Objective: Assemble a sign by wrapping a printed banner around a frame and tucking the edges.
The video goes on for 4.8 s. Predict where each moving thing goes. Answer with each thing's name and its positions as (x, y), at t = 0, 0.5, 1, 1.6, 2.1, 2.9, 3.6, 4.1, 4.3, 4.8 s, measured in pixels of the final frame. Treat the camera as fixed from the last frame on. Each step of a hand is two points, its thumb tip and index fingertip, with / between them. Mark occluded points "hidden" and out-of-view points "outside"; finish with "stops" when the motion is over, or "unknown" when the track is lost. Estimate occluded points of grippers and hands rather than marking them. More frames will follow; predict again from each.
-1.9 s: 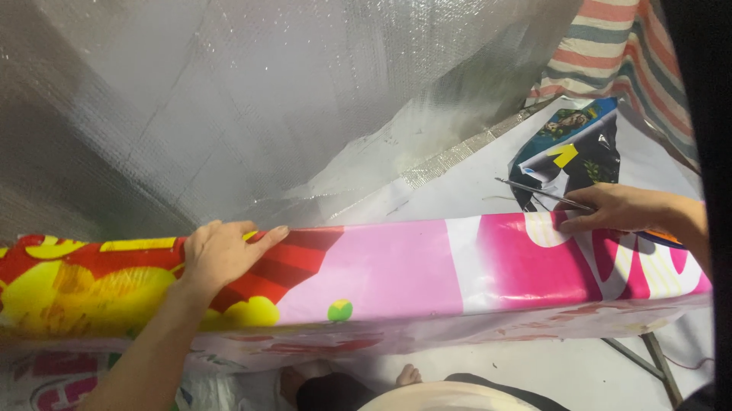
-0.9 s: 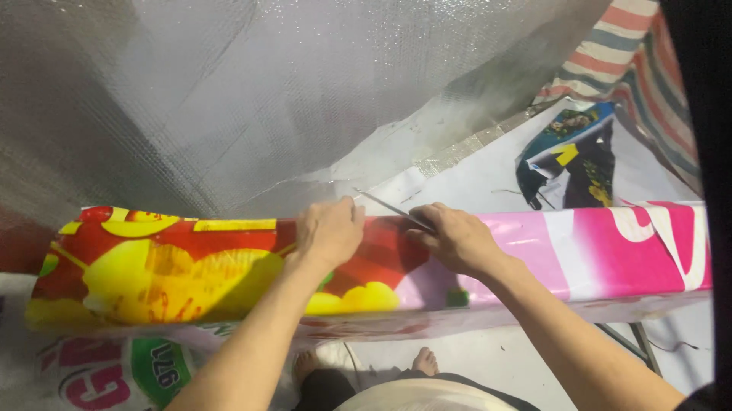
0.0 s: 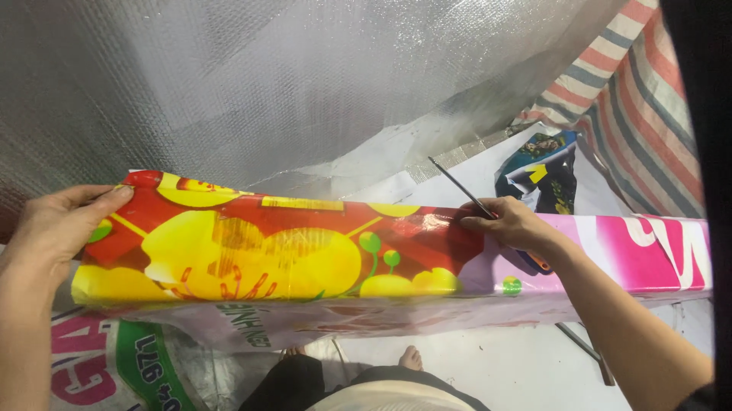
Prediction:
red, yellow and pink printed banner: (475, 263) (476, 263) (476, 264) (476, 261) (477, 255) (475, 256) (480, 244) (472, 247) (472, 246) (472, 225)
long screwdriver with blue and orange handle: (489, 213) (495, 213) (494, 213) (494, 210) (496, 204) (507, 228) (500, 223) (492, 221) (491, 218) (488, 175)
left hand: (119, 194)/(104, 194) (121, 187)/(119, 190) (118, 187)/(123, 194) (241, 215)/(236, 200) (248, 212)/(253, 202) (252, 207)/(248, 202) (387, 203)/(365, 180) (396, 220)/(383, 196) (391, 224)/(375, 194) (382, 196)/(378, 171)
right hand: (463, 223)/(459, 220) (468, 223)/(465, 219) (467, 219)/(464, 221) (467, 218)/(464, 219) (468, 215)/(469, 198) (491, 232)/(492, 207) (486, 221)/(482, 191) (481, 223)/(478, 185) (479, 223)/(479, 184) (475, 200)/(484, 149)

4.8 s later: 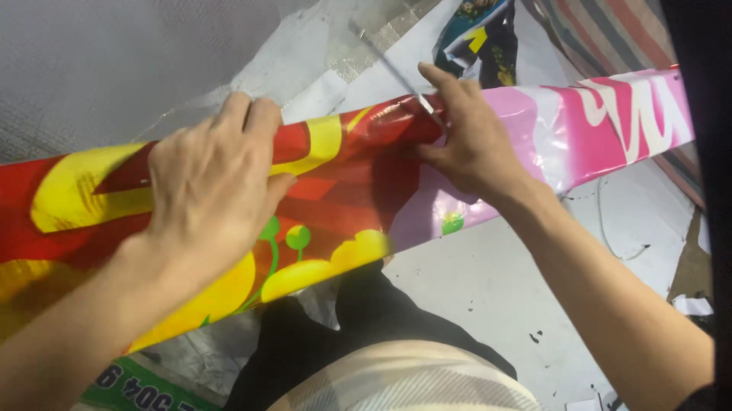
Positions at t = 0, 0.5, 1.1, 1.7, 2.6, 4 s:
red, yellow and pink printed banner: (409, 194) (398, 178) (403, 180) (404, 180) (418, 195) (428, 200)
long screwdriver with blue and orange handle: (432, 112) (448, 105) (448, 102) (448, 105) (449, 109) (442, 113)
left hand: (275, 166)/(257, 130) (265, 148)/(252, 147) (275, 158)/(259, 159) (276, 157)/(281, 151) (140, 204)/(134, 160) (177, 213)/(162, 176)
right hand: (416, 151)/(424, 71) (408, 135)/(437, 111) (420, 128)/(440, 116) (416, 128)/(445, 121) (411, 134)/(446, 128) (412, 139)/(442, 133)

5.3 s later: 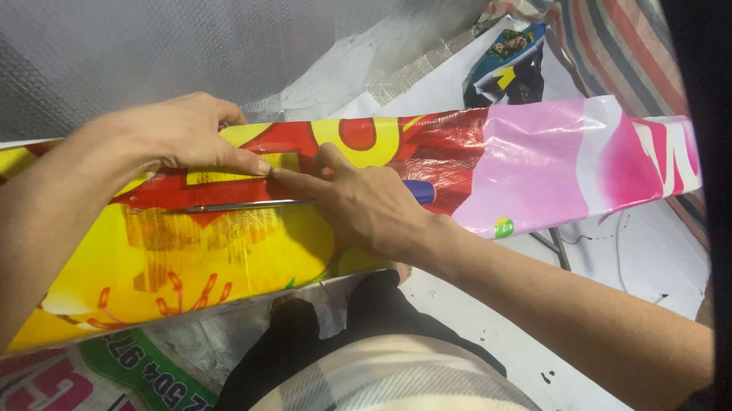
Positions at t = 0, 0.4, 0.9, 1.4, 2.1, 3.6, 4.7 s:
long screwdriver with blue and orange handle: (309, 201) (320, 203) (326, 202) (326, 208) (326, 209) (320, 207) (329, 206)
left hand: (264, 171)/(242, 135) (119, 173)/(101, 143) (141, 309)/(159, 281) (78, 178)/(87, 162) (128, 184)/(99, 147) (128, 183)/(132, 181) (113, 182)/(95, 151)
right hand: (315, 202)/(273, 168) (317, 197)/(278, 165) (328, 200)/(284, 183) (324, 204)/(284, 171) (321, 209)/(280, 172) (324, 208)/(275, 172) (326, 204)/(282, 171)

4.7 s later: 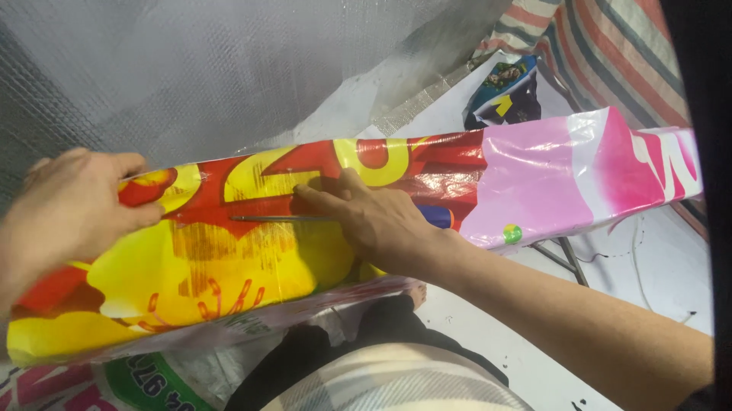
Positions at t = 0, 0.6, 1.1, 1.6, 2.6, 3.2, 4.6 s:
red, yellow and pink printed banner: (472, 208) (473, 205) (474, 212) (479, 219) (487, 229) stops
long screwdriver with blue and orange handle: (341, 218) (344, 217) (343, 219) (298, 232) (249, 235) stops
left hand: (146, 210)/(130, 182) (140, 221)/(130, 230) (157, 205)/(143, 196) (162, 215)/(166, 207) (172, 209)/(163, 185) (166, 209)/(173, 200) (69, 176)/(85, 163)
right hand: (338, 216)/(297, 189) (331, 212)/(298, 188) (335, 217)/(299, 194) (294, 220)/(250, 204) (249, 232)/(196, 210) (246, 232)/(193, 209) (252, 230)/(194, 209)

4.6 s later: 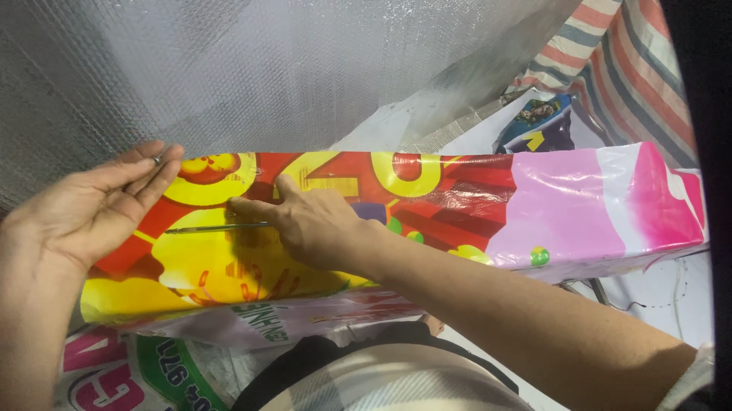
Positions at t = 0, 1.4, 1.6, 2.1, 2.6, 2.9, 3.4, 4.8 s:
red, yellow and pink printed banner: (500, 228) (504, 221) (505, 218) (506, 216) (503, 216) (504, 217) (503, 227) (518, 217)
long screwdriver with blue and orange handle: (274, 224) (275, 223) (276, 223) (276, 223) (274, 226) (271, 225) (274, 218) (230, 148)
small metal screw: (158, 160) (216, 195) (217, 197) (216, 199) (224, 203) (203, 184) (198, 179) hidden
left hand: (135, 163)/(148, 154) (208, 197)/(209, 195) (209, 197)/(209, 196) (205, 200)/(209, 199) (210, 204)/(216, 202) (193, 187)/(198, 186) (190, 180)/(197, 175) (219, 170)/(216, 155)
right hand: (280, 221)/(232, 199) (275, 220)/(236, 196) (277, 222)/(235, 199) (272, 222)/(235, 198) (272, 225)/(233, 199) (270, 224)/(231, 201) (273, 218)/(233, 198) (230, 175)/(235, 169)

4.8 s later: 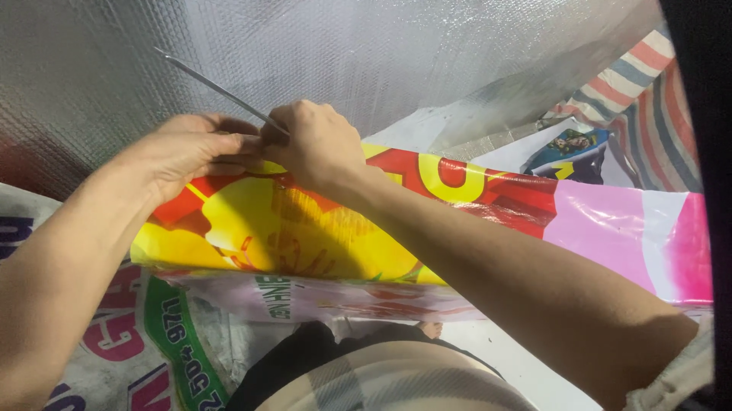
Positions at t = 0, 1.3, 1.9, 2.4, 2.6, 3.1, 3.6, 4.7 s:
red, yellow and pink printed banner: (538, 234) (531, 238) (524, 236) (532, 223) (531, 231) (543, 244) (546, 248) (549, 248)
long screwdriver with blue and orange handle: (272, 123) (300, 148) (342, 150) (343, 158) (344, 160) (316, 158) (319, 153) (314, 151)
left hand: (257, 143)/(255, 129) (250, 173)/(233, 129) (247, 170)/(240, 161) (238, 173)/(238, 181) (235, 184)/(237, 165) (256, 176)/(252, 165) (263, 168)/(255, 173) (270, 165)/(269, 162)
right hand: (268, 149)/(273, 145) (284, 172)/(288, 171) (337, 164)/(340, 163) (336, 166)/(342, 159) (338, 165)/(341, 163) (306, 170)/(308, 166) (289, 180)/(292, 172) (281, 180)/(284, 172)

